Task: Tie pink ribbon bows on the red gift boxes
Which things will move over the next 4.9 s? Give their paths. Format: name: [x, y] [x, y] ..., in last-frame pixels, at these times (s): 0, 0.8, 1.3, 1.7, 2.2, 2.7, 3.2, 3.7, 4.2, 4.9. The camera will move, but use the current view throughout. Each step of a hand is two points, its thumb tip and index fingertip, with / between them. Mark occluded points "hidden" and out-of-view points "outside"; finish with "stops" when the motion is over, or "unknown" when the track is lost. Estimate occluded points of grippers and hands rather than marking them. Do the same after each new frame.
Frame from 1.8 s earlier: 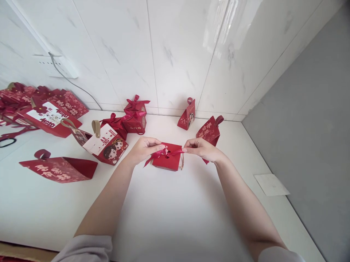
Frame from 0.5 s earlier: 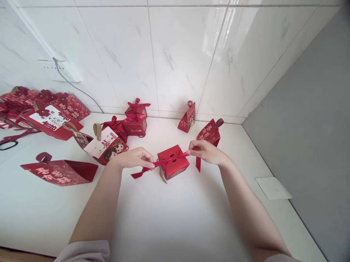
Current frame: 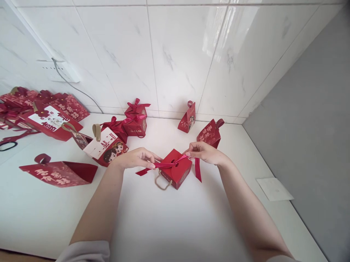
left hand: [155, 168]/[151, 170] [156, 166]/[156, 170] [157, 158]/[155, 163] [171, 163]/[158, 168] [171, 165]/[164, 168] [172, 160]/[168, 166] [171, 161]/[164, 167] [173, 159]/[165, 165] stops
right hand: [187, 154]/[192, 156] [190, 158]/[189, 161] [189, 157]/[194, 163] [180, 166]/[188, 165] [180, 162]/[180, 164] [179, 158]/[180, 164] [182, 159]/[194, 161] [182, 163]/[179, 164] [193, 165]/[187, 167] [182, 161]/[185, 160]

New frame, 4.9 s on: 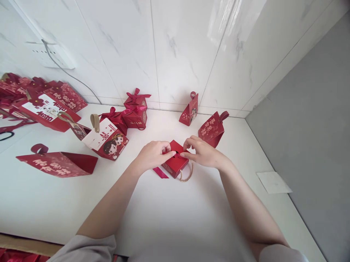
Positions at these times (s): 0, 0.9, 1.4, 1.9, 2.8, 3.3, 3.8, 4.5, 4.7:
left hand: [176, 152]/[167, 157] [170, 152]/[157, 156] [158, 161]/[152, 164] [168, 166]/[165, 169] [166, 158]/[159, 164] [176, 160]/[179, 162] [178, 155]/[178, 158] [176, 160]/[178, 156] [176, 161]/[178, 157]
right hand: [184, 153]/[186, 153] [186, 156]/[185, 154] [191, 157]/[194, 154] [190, 157]/[198, 156] [191, 157]/[198, 159] [191, 157]/[196, 159] [193, 158]/[188, 160] [193, 156]/[194, 161] [188, 156]/[195, 163]

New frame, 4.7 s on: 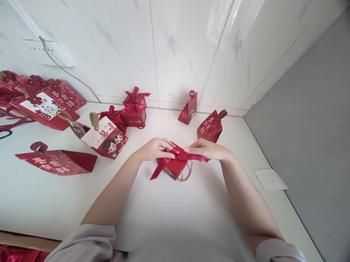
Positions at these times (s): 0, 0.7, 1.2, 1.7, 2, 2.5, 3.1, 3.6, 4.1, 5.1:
pink satin ribbon: [180, 155] [177, 154] [172, 155] [173, 158] [173, 156] [172, 156] [172, 160] [176, 158] [176, 156] [171, 157]
left hand: [175, 159]/[177, 155] [176, 159]/[178, 155] [175, 162]/[177, 157] [176, 155]/[176, 158] [176, 156]/[175, 158] [157, 160]/[152, 164] [154, 161]/[155, 163] [170, 157]/[171, 160] [174, 161]/[175, 159] [173, 158]/[173, 160]
right hand: [187, 154]/[194, 161] [184, 156]/[177, 157] [177, 157]/[173, 157] [179, 159]/[181, 154] [179, 158]/[183, 158] [199, 157]/[198, 161] [189, 158]/[189, 164] [188, 158]/[188, 160] [182, 158]/[176, 158] [175, 160]/[170, 152]

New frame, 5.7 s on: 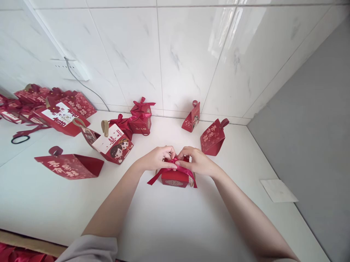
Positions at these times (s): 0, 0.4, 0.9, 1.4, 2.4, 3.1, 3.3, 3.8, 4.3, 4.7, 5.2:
pink satin ribbon: [175, 163] [174, 164] [174, 167] [173, 166] [179, 166] [174, 167] [174, 168] [173, 168] [174, 168] [173, 168] [168, 173]
left hand: [177, 168]/[172, 162] [176, 168]/[169, 164] [174, 163]/[169, 162] [176, 171]/[171, 164] [172, 164]/[176, 165] [170, 165]/[167, 165] [170, 166]/[164, 167] [169, 165]/[166, 171] [163, 169]/[160, 175] [159, 168]/[157, 173] [165, 173]/[168, 168]
right hand: [178, 162]/[179, 164] [177, 166]/[178, 165] [177, 166]/[176, 168] [183, 168]/[174, 171] [183, 163]/[180, 164] [178, 167]/[174, 166] [177, 167]/[175, 166] [178, 167]/[176, 168] [186, 166]/[184, 167] [187, 167]/[185, 168] [172, 183]/[174, 177]

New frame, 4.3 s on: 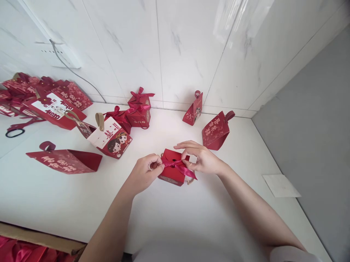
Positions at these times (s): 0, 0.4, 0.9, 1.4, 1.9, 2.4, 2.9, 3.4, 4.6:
pink satin ribbon: [174, 164] [173, 164] [168, 169] [174, 166] [175, 166] stops
left hand: [162, 165]/[159, 171] [157, 164]/[155, 169] [165, 169]/[167, 164] [166, 167]/[164, 167] [168, 166]/[166, 167] [167, 167]/[165, 167] [167, 164]/[167, 165] [162, 160]/[167, 160] [165, 159]/[171, 158]
right hand: [186, 162]/[184, 163] [187, 163]/[185, 164] [172, 180]/[173, 174] [183, 163]/[182, 162] [185, 164]/[180, 159] [188, 164]/[181, 165] [187, 162]/[181, 162] [185, 165]/[184, 166] [181, 165]/[187, 166]

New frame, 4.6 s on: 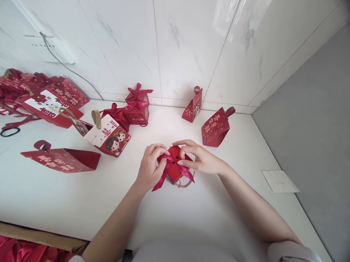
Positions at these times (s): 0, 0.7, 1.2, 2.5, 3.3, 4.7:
left hand: [163, 157]/[170, 156] [165, 163]/[168, 163] [166, 159]/[172, 158] [163, 162]/[162, 159] [163, 159]/[165, 157] [162, 155]/[155, 168]
right hand: [180, 163]/[186, 164] [181, 168]/[186, 170] [180, 169]/[186, 171] [185, 156]/[190, 162] [185, 155]/[189, 160] [185, 146]/[181, 146]

